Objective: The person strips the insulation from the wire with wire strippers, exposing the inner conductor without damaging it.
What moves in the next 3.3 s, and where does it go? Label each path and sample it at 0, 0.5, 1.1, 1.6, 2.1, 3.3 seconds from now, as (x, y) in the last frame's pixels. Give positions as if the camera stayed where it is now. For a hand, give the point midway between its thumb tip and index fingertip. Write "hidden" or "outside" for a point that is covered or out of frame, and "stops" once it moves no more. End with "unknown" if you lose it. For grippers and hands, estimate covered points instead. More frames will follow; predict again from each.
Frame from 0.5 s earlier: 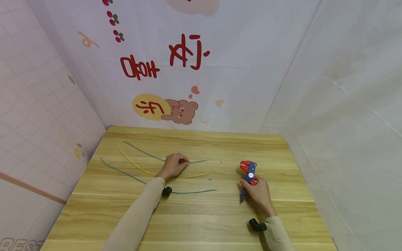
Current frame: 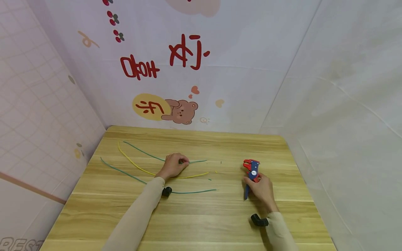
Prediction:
right hand: (249, 179) (252, 178) (253, 178) (253, 176) (255, 175) (258, 171)

